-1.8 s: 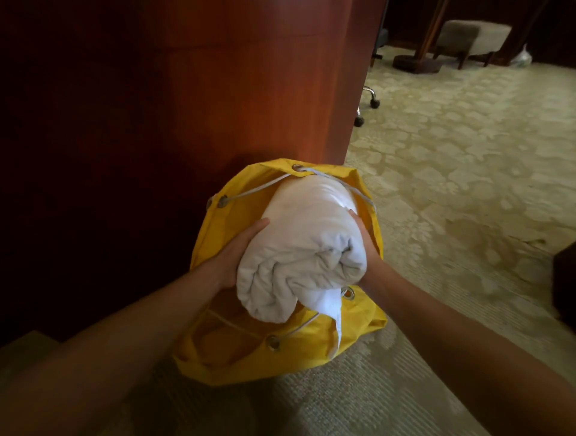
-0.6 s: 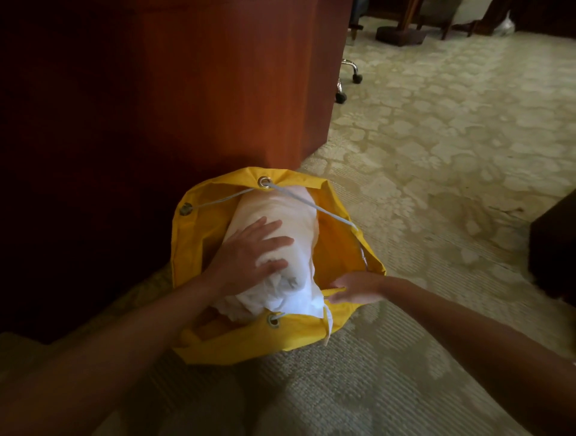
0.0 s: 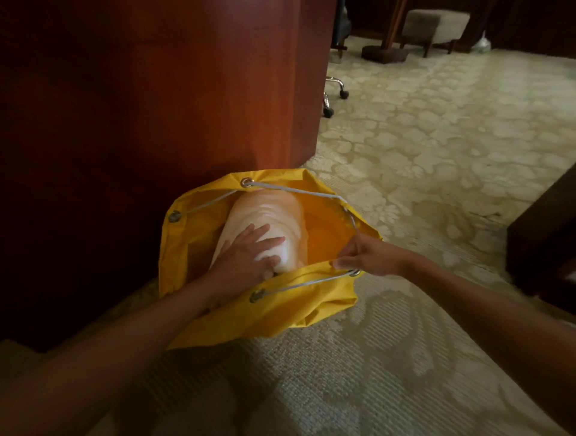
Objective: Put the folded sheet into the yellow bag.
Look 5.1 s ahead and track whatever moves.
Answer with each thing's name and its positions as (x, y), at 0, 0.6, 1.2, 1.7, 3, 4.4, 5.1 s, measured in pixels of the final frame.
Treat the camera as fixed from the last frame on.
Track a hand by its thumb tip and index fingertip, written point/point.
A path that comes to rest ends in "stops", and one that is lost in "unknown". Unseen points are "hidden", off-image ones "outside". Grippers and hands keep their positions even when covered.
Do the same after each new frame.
rolled white sheet: (264, 234) (262, 255) (260, 268) (258, 269) (272, 218) (303, 240) (303, 240)
yellow drawstring bag: (268, 270) (273, 269) (276, 274) (272, 279) (286, 199) (319, 223) (319, 227)
left hand: (278, 260)/(285, 240) (263, 228)/(272, 222) (251, 234)/(250, 228) (203, 268)/(161, 259) (171, 69)/(189, 99) (290, 219)/(288, 193) (272, 199)/(261, 178)
right hand: (333, 265)/(358, 264) (353, 235)/(368, 248) (295, 207)/(321, 210) (310, 194)/(325, 218) (367, 61)/(357, 99) (357, 159)/(349, 162) (347, 161)/(325, 179)

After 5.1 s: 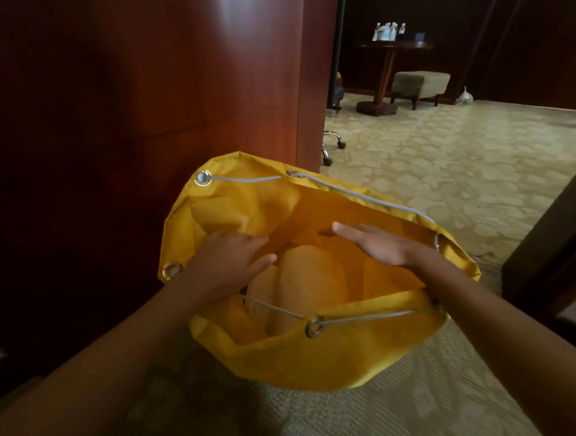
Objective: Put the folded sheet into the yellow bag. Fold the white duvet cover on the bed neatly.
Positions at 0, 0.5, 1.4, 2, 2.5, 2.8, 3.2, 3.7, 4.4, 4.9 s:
yellow drawstring bag: (315, 274) (293, 271) (293, 271) (293, 271) (293, 271) hidden hidden hidden hidden hidden
left hand: (276, 255)/(268, 235) (275, 205)/(265, 190) unknown
right hand: (332, 224)/(319, 235) (311, 193)/(299, 188) unknown

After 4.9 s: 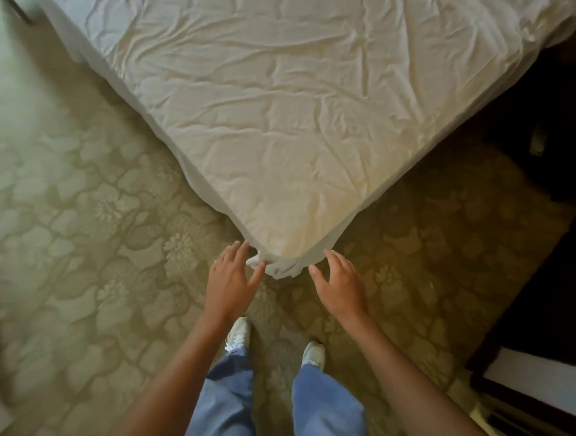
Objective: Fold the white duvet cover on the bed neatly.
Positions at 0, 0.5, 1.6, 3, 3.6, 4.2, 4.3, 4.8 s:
white duvet cover: (292, 85) (292, 85) (287, 201) (278, 203) (274, 200) (268, 193) (268, 192) (256, 185)
left hand: (265, 260)/(246, 241) (278, 272)/(265, 261) (271, 278)/(274, 289) (265, 277)/(269, 293) (244, 277)/(254, 284) (239, 290)/(250, 291) (236, 290)/(244, 288) (220, 302)/(239, 296)
right hand: (311, 265)/(325, 249) (301, 271)/(303, 269) (275, 265)/(272, 275) (268, 296)/(266, 283) (267, 284)/(263, 289) (284, 265)/(276, 258) (287, 264)/(279, 257) (258, 293)/(247, 298)

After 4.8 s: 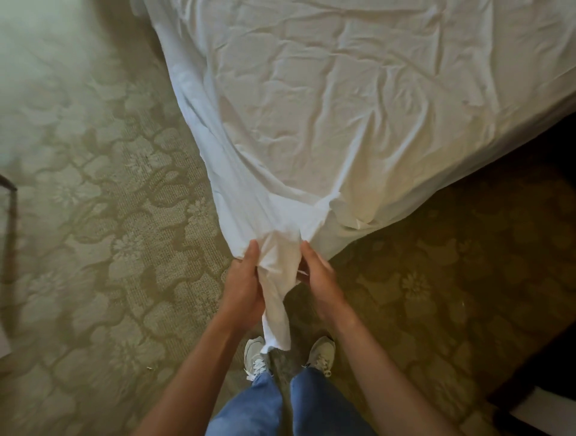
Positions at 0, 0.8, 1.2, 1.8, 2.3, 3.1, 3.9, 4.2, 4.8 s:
white duvet cover: (333, 99) outside outside outside hidden hidden hidden outside outside
left hand: (256, 241)/(275, 244) (269, 282)/(279, 272) (250, 255)/(295, 247) (327, 257)/(372, 267) (425, 300)/(446, 314) outside outside outside outside
right hand: (301, 242)/(285, 246) (311, 224)/(291, 235) (324, 318)/(318, 275) (458, 303)/(415, 356) outside/(520, 408) outside outside outside outside

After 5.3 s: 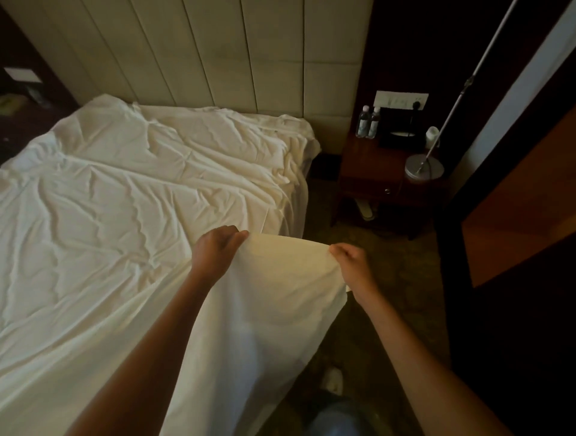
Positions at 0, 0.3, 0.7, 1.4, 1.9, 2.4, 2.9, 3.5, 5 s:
white duvet cover: (153, 270) (202, 213) (225, 178) (226, 115) (247, 89) (267, 72) (265, 95) (275, 117) (274, 123)
left hand: (242, 233)/(228, 251) (268, 174)/(260, 189) (276, 139)/(268, 153) (263, 89)/(258, 98) (275, 67)/(271, 75) (293, 54)/(289, 66) (290, 87)/(287, 91) (301, 108)/(297, 113) (299, 108)/(298, 110)
right hand: (330, 245)/(325, 252) (347, 186)/(343, 195) (349, 149)/(350, 164) (316, 100)/(319, 110) (321, 75)/(325, 80) (330, 68)/(333, 69) (320, 100)/(319, 103) (328, 122)/(327, 123) (309, 117)/(308, 123)

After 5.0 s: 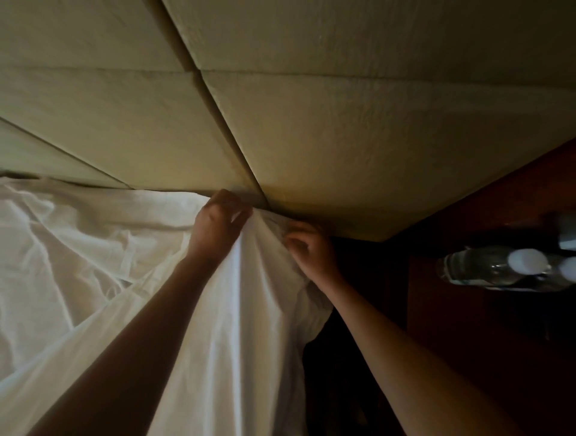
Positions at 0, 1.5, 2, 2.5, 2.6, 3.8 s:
white duvet cover: (157, 310) (160, 307) (171, 311) (171, 314) (163, 314) outside
left hand: (244, 211)/(244, 211) (237, 229)/(230, 226) (233, 203)/(235, 217) (253, 224)/(244, 209) (256, 241)/(247, 224) outside
right hand: (282, 239)/(282, 241) (298, 241)/(297, 240) (327, 222)/(325, 229) (315, 239)/(320, 226) (294, 256)/(298, 239) outside

